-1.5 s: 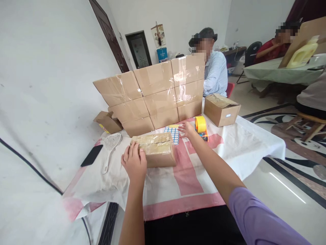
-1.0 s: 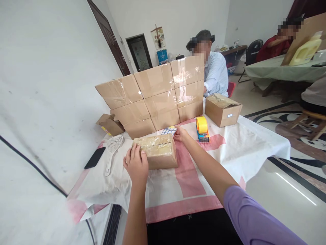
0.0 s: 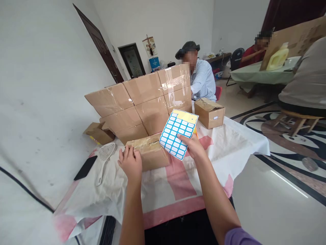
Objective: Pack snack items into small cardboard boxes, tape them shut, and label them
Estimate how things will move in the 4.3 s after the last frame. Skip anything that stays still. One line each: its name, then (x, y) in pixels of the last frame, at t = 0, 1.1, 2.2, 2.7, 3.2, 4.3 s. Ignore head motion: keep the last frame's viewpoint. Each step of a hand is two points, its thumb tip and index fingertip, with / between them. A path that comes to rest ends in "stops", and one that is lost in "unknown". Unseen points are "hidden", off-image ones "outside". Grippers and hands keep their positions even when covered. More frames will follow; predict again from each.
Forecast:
sheet of blue-bordered labels: (178, 134) (153, 183) (156, 181) (178, 162) (177, 143) (177, 143)
small white label sticker: hidden hidden (148, 162) (139, 159) (137, 161) hidden
left hand: (134, 151)/(135, 146) (143, 162)/(144, 158) (144, 164)/(148, 163) (134, 160)/(136, 161) (134, 163)/(133, 161) (144, 158)/(139, 151)
right hand: (177, 135)/(178, 131) (152, 163)/(156, 169) (156, 163)/(156, 169) (172, 139)/(174, 143) unknown

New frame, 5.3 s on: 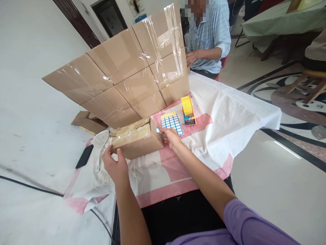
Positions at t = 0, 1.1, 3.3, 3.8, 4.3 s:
brown cardboard box with notched flaps: (89, 123) (89, 123) (89, 123) (81, 119) (92, 149)
right hand: (159, 131)/(165, 132) (156, 149)/(156, 119) (200, 119)/(204, 113) (200, 119)/(203, 113) (168, 132)/(166, 118)

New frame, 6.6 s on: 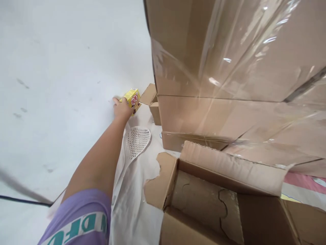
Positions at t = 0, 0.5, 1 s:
yellow snack box: (131, 99) (106, 101) (236, 229)
left hand: (134, 109)/(127, 100) (99, 121)/(78, 115) (204, 230)/(202, 226)

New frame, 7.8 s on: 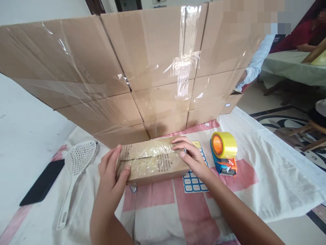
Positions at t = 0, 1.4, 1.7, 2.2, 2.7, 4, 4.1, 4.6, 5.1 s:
brown cardboard box with notched flaps: (152, 162) (152, 164) (153, 165) (155, 168) (153, 176) stops
orange and blue tape dispenser with yellow tape: (224, 153) (224, 153) (224, 153) (223, 158) (240, 184) (229, 208) (237, 205) outside outside
left hand: (125, 165)/(122, 148) (161, 172)/(164, 160) (161, 170)/(164, 159) (163, 174)/(163, 158) (213, 209)/(207, 185) outside outside outside outside
right hand: (180, 153)/(173, 148) (237, 139)/(244, 131) (234, 138)/(244, 134) (221, 157)/(219, 153) (247, 177)/(233, 171) (270, 202)/(247, 202) (280, 200)/(257, 200) outside/(274, 232) outside

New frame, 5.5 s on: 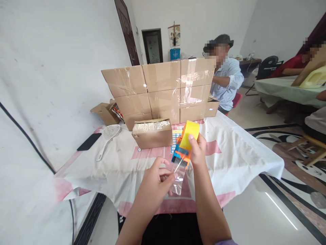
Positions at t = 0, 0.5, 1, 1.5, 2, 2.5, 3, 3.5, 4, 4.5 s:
orange and blue tape dispenser with yellow tape: (186, 142) (183, 144) (184, 145) (184, 146) (182, 148) stops
left hand: (175, 172)/(168, 168) (169, 176)/(162, 176) (168, 173)/(169, 176) (172, 169)/(174, 170) (173, 168)/(173, 170) (174, 167)/(173, 172) (176, 171)/(172, 171) (177, 170)/(173, 170) (179, 173)/(175, 173) (177, 171)/(173, 173)
right hand: (189, 134)/(185, 135) (182, 139)/(180, 139) (185, 138)/(182, 140) (189, 132)/(185, 136) (186, 130)/(183, 136) (189, 130)/(183, 135) stops

